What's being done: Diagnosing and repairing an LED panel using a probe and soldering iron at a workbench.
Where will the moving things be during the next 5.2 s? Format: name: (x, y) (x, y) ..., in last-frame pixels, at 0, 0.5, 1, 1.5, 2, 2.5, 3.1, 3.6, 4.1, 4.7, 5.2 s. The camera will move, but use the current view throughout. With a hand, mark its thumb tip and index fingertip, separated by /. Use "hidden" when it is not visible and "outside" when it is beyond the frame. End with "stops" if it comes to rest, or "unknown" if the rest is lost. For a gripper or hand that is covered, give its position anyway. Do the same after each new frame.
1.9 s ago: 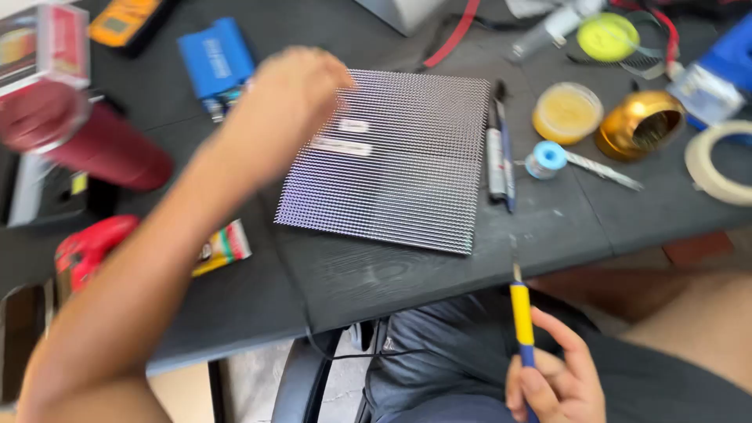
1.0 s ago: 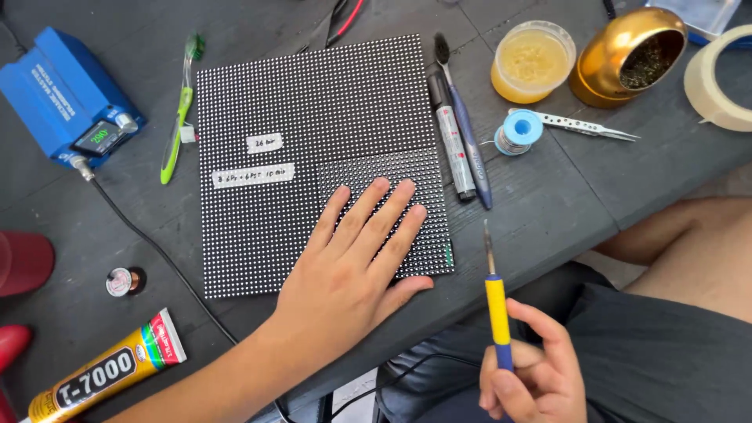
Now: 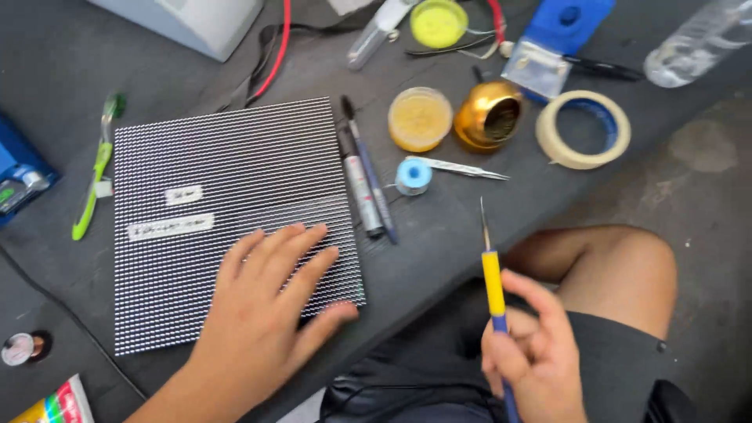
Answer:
yellow and blue soldering iron: (495, 294) (555, 201) (541, 162) (546, 169) (557, 171) (550, 172) (540, 162) (548, 162) (538, 164) stops
left hand: (353, 311)/(335, 256) (567, 61)/(542, 69) (548, 69)/(544, 75) (548, 70)/(542, 75) (548, 71)/(543, 75) (543, 72)/(539, 79) (540, 72)/(536, 79) (539, 73)/(535, 83) (537, 75)/(531, 88) (535, 74)/(525, 86) (538, 76)/(524, 87)
right hand: (492, 337)/(507, 275) (561, 237)/(542, 180) (557, 188)/(514, 147) (569, 197)/(515, 151) (593, 206)/(529, 162) (584, 200)/(518, 161) (569, 192)/(507, 150) (584, 186)/(514, 149) (567, 191)/(504, 151) (578, 191)/(518, 167) (570, 187)/(508, 146)

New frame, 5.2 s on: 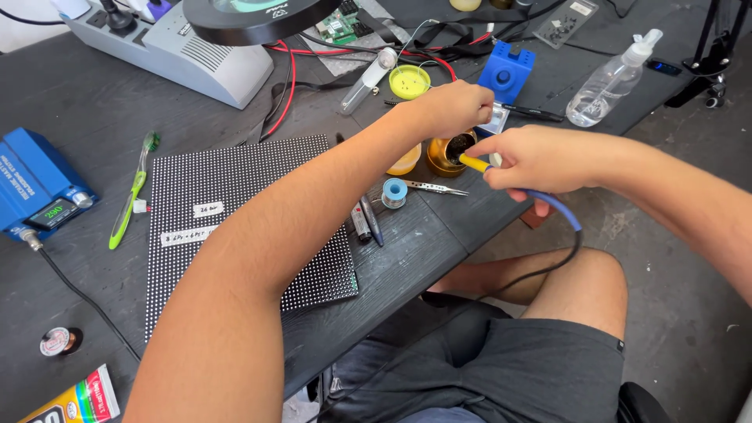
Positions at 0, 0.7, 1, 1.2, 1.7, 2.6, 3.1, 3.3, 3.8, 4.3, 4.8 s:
yellow and blue soldering iron: (479, 166) (528, 235) (482, 312) (427, 325) (391, 326) (380, 335) (381, 340) stops
left hand: (481, 112)/(473, 121) (500, 83)/(484, 81) (418, 158)/(416, 150) (360, 250)/(344, 219) (339, 293)/(327, 249) (333, 284)/(331, 248) stops
right hand: (497, 178)/(459, 157) (542, 265)/(509, 216) (495, 344)/(484, 284) (435, 350)/(428, 302) (392, 349)/(398, 306) (384, 350)/(385, 315) (383, 358)/(386, 320) (380, 356)/(384, 318) (379, 357)/(382, 320) (373, 361)/(383, 321) (370, 370)/(385, 322)

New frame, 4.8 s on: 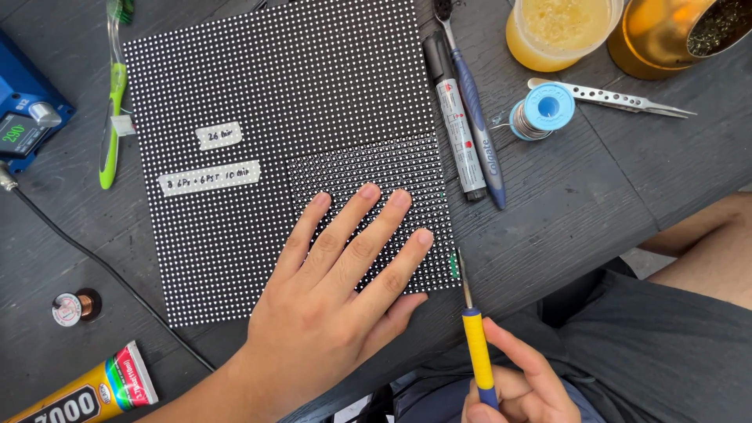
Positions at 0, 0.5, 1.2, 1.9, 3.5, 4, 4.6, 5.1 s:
yellow and blue soldering iron: (481, 361) (495, 359) (485, 359) (481, 359) hidden (489, 366) (492, 348) (486, 351)
right hand: (469, 405)/(490, 321) (483, 405)/(502, 319) (486, 397)/(490, 315) (473, 399)/(486, 317) unknown

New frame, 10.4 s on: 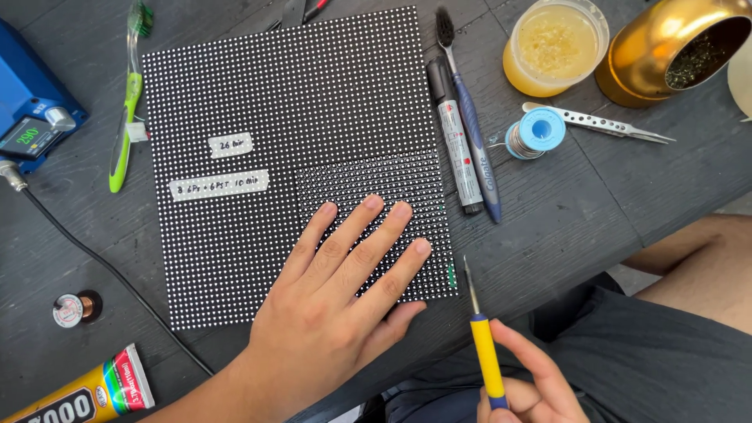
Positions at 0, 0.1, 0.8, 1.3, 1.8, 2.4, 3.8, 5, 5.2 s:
yellow and blue soldering iron: (490, 368) (489, 367) (485, 370) (483, 372) (488, 358) (484, 359) (515, 359) (512, 316) (514, 321)
left hand: (427, 301)/(425, 247) (427, 300)/(425, 247) (428, 300)/(427, 246) (426, 300)/(425, 247) (426, 302)/(424, 247) (425, 301)/(424, 248) (424, 306)/(425, 251) (423, 314)/(416, 260) (423, 315)/(416, 258)

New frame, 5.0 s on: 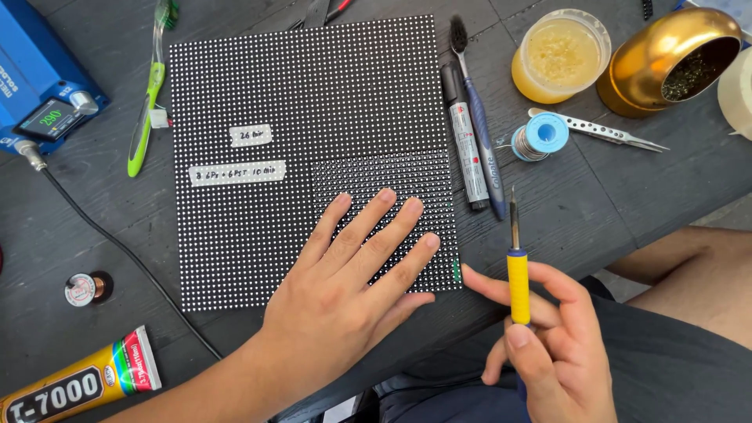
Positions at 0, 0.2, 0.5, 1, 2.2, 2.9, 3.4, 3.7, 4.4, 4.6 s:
yellow and blue soldering iron: (519, 300) (521, 304) (521, 312) (528, 333) (487, 362) (483, 362) (475, 363) (475, 363) (488, 359) (486, 360)
right hand: (517, 326)/(520, 276) (516, 332)/(521, 280) (514, 337)/(521, 283) (519, 369)/(530, 298) (497, 387)/(489, 332) (494, 381)/(479, 330) (484, 383)/(476, 333) (484, 387)/(477, 333) (497, 386)/(494, 322) (495, 386)/(488, 320)

